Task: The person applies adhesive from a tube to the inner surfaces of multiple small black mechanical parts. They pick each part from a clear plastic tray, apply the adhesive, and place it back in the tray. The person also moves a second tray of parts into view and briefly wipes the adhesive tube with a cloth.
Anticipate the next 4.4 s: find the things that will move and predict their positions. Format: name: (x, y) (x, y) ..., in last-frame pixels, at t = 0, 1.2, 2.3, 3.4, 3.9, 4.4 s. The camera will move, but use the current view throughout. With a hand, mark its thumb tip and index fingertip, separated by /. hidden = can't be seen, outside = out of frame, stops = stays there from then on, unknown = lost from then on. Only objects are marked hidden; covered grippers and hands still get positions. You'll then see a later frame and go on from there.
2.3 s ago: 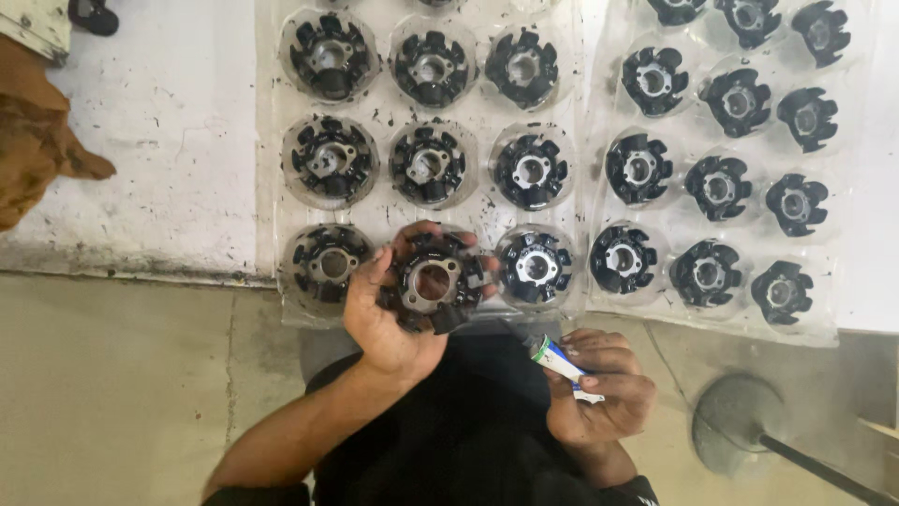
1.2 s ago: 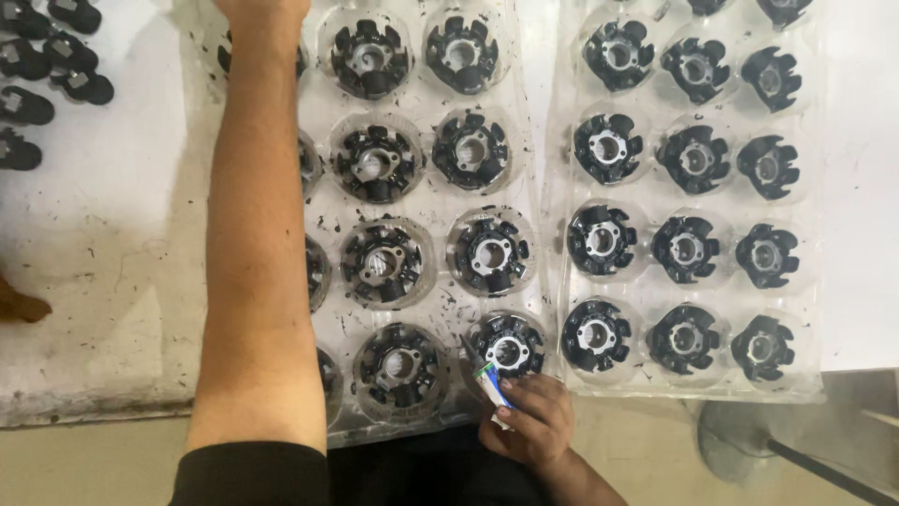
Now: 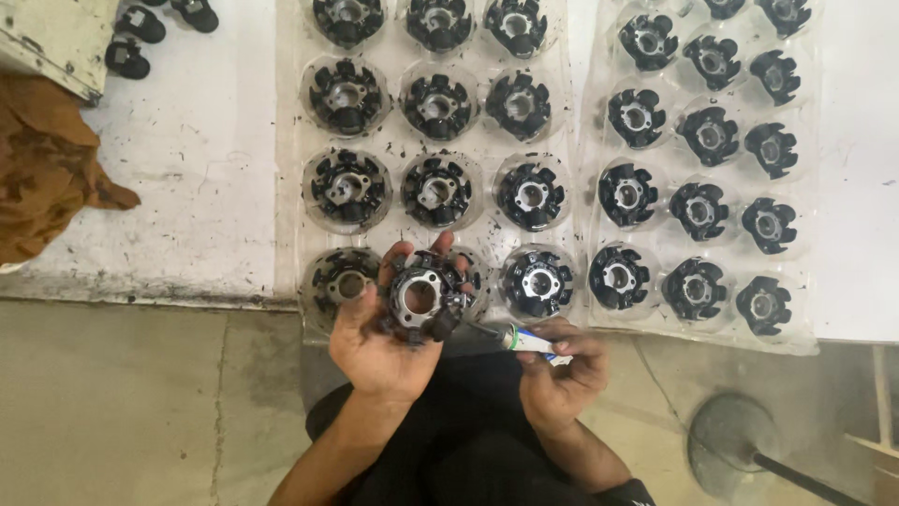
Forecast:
adhesive tube: (531, 343) (511, 404) (523, 398) (548, 370) (568, 349) (563, 343)
black round stator part: (424, 295) (437, 348) (442, 340) (403, 212) (370, 69) outside
left hand: (360, 289)/(408, 250) (430, 357)/(456, 318) (393, 322)/(438, 289) (366, 176)/(397, 166) unknown
right hand: (522, 348)/(562, 349) (518, 411)/(532, 424) (514, 397)/(556, 414) (543, 370)/(583, 382) (563, 351)/(598, 354) (558, 345)/(592, 348)

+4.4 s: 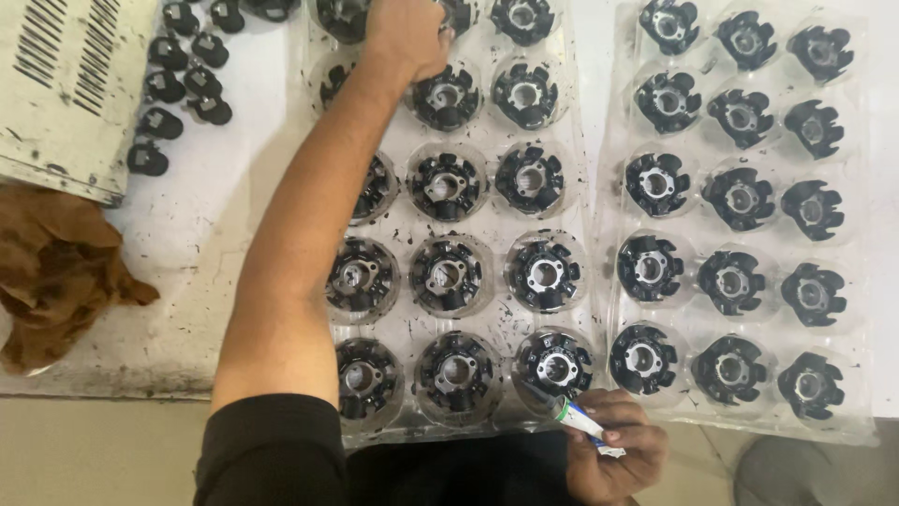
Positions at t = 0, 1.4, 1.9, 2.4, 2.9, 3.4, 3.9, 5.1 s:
adhesive tube: (584, 423) (564, 491) (544, 493) (548, 498) (551, 491) (557, 492) (549, 480) (545, 414)
black round stator part: hidden (465, 459) (469, 464) (478, 453) (465, 429) (471, 428) (467, 418) hidden
right hand: (579, 426)/(616, 431) (555, 482)/outside (549, 499)/outside (553, 499)/outside (548, 492)/outside (551, 493)/outside (548, 482)/outside (537, 423)/(558, 437)

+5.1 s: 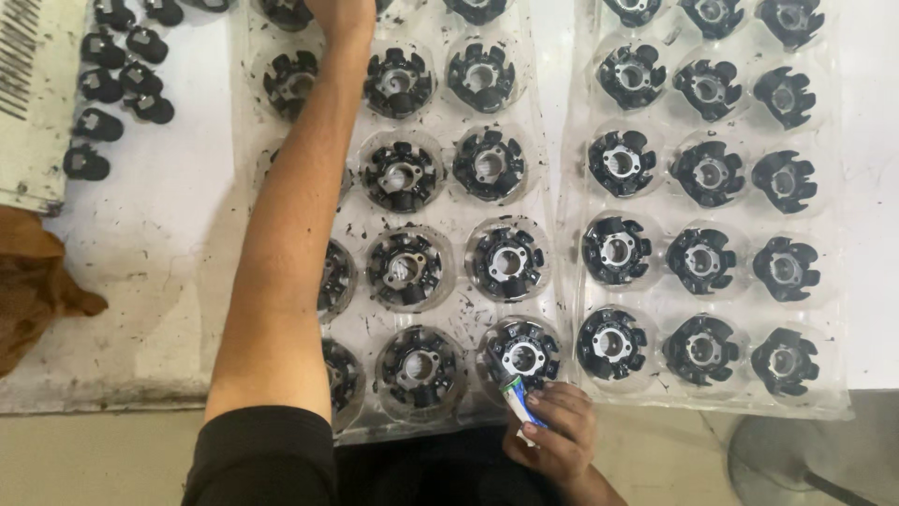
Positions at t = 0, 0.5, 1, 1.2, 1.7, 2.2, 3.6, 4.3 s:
adhesive tube: (521, 403) (520, 413) (523, 397) (526, 395) (530, 413) (519, 472) (513, 490) (520, 490)
black round stator part: (478, 7) (478, 7) (483, 2) (472, 73) (342, 350) (377, 489) (416, 478) (422, 446)
right hand: (514, 412)/(533, 427) (511, 422)/(533, 431) (516, 401)/(537, 413) (518, 392)/(541, 412) (522, 413)/(560, 426) (506, 465)/(551, 489) (521, 492)/outside (514, 483)/outside

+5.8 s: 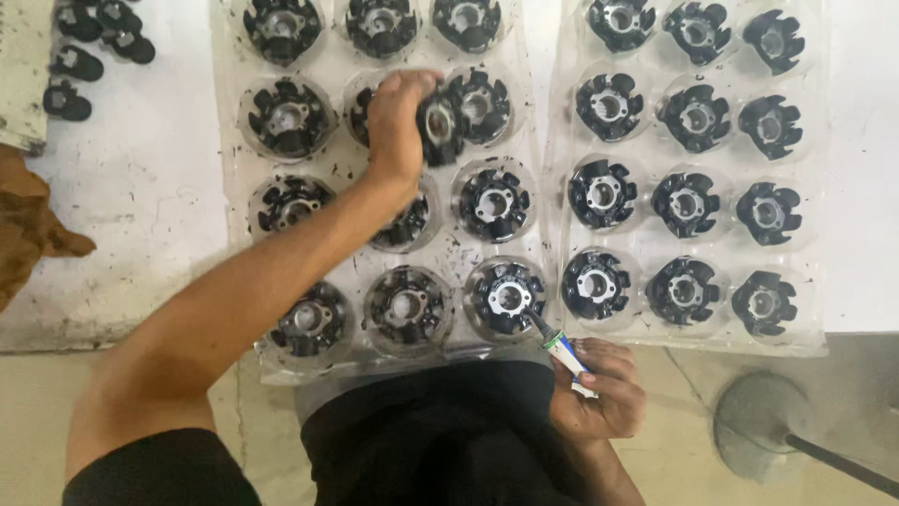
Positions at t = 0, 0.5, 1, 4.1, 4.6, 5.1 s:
adhesive tube: (567, 358) (580, 343) (661, 340) hidden hidden hidden
black round stator part: (440, 124) (448, 44) outside hidden hidden hidden
clear plastic tray of parts: (691, 148) (691, 148) (691, 148) (778, 222) (770, 229) (799, 235)
right hand: (554, 353)/(590, 375) (568, 339)/(603, 354) (657, 344)/(683, 359) unknown

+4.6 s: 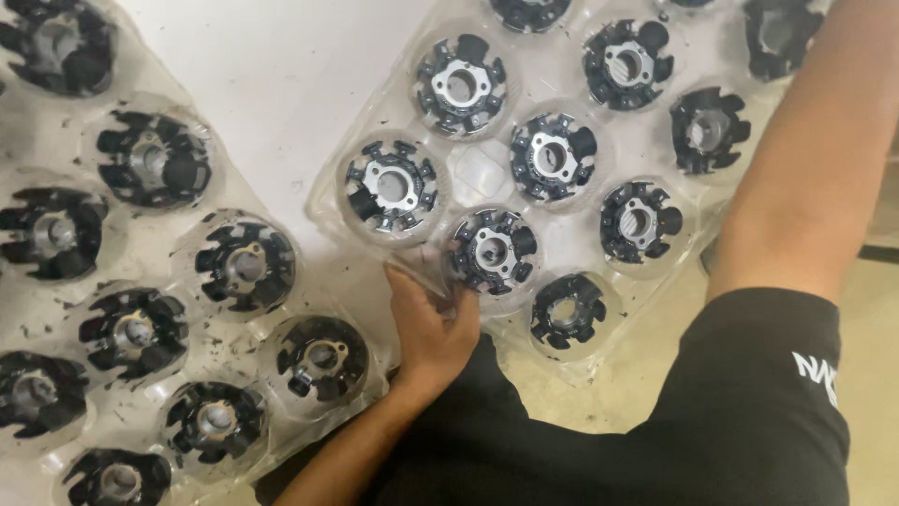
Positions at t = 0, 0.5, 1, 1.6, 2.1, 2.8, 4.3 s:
adhesive tube: hidden hidden hidden hidden hidden (442, 115) outside
clear plastic tray of parts: (590, 112) (604, 123) (229, 162) (50, 215) (19, 218) (130, 156) (99, 180)
left hand: (464, 282)/(426, 251) (500, 334)/(450, 293) (290, 460)/(206, 452) (324, 454)/(283, 435) (71, 496)/outside (23, 252)/outside outside

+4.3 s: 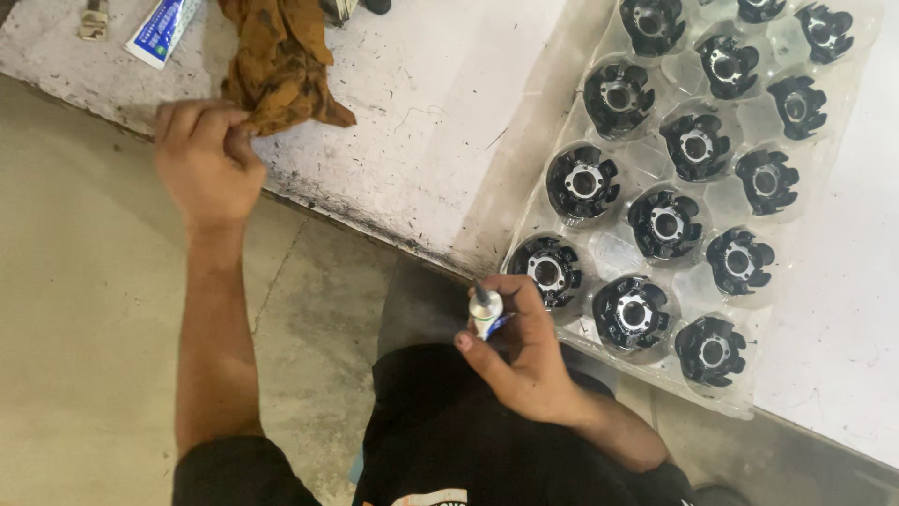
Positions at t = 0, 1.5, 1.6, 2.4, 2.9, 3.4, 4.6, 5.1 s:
adhesive tube: (487, 312) (374, 290) (380, 287) (403, 321) (411, 335) (413, 339) (420, 333) (425, 340)
stained orange-brown cloth: (281, 63) (324, 192) (327, 199) (360, 230) (385, 249) stops
left hand: (231, 137)/(241, 121) (335, 271)/(329, 260) (339, 275)/(330, 270) (371, 293)/(359, 286) (382, 304)/(372, 288) (381, 303)/(370, 291) (394, 303)/(385, 286) (394, 305)/(387, 292)
right hand: (464, 339)/(478, 296) (365, 309)/(375, 275) (385, 299)/(387, 276) (414, 340)/(411, 334) (414, 353)/(410, 337) (429, 344)/(431, 352) (429, 331)/(416, 339) (421, 352)/(415, 345)

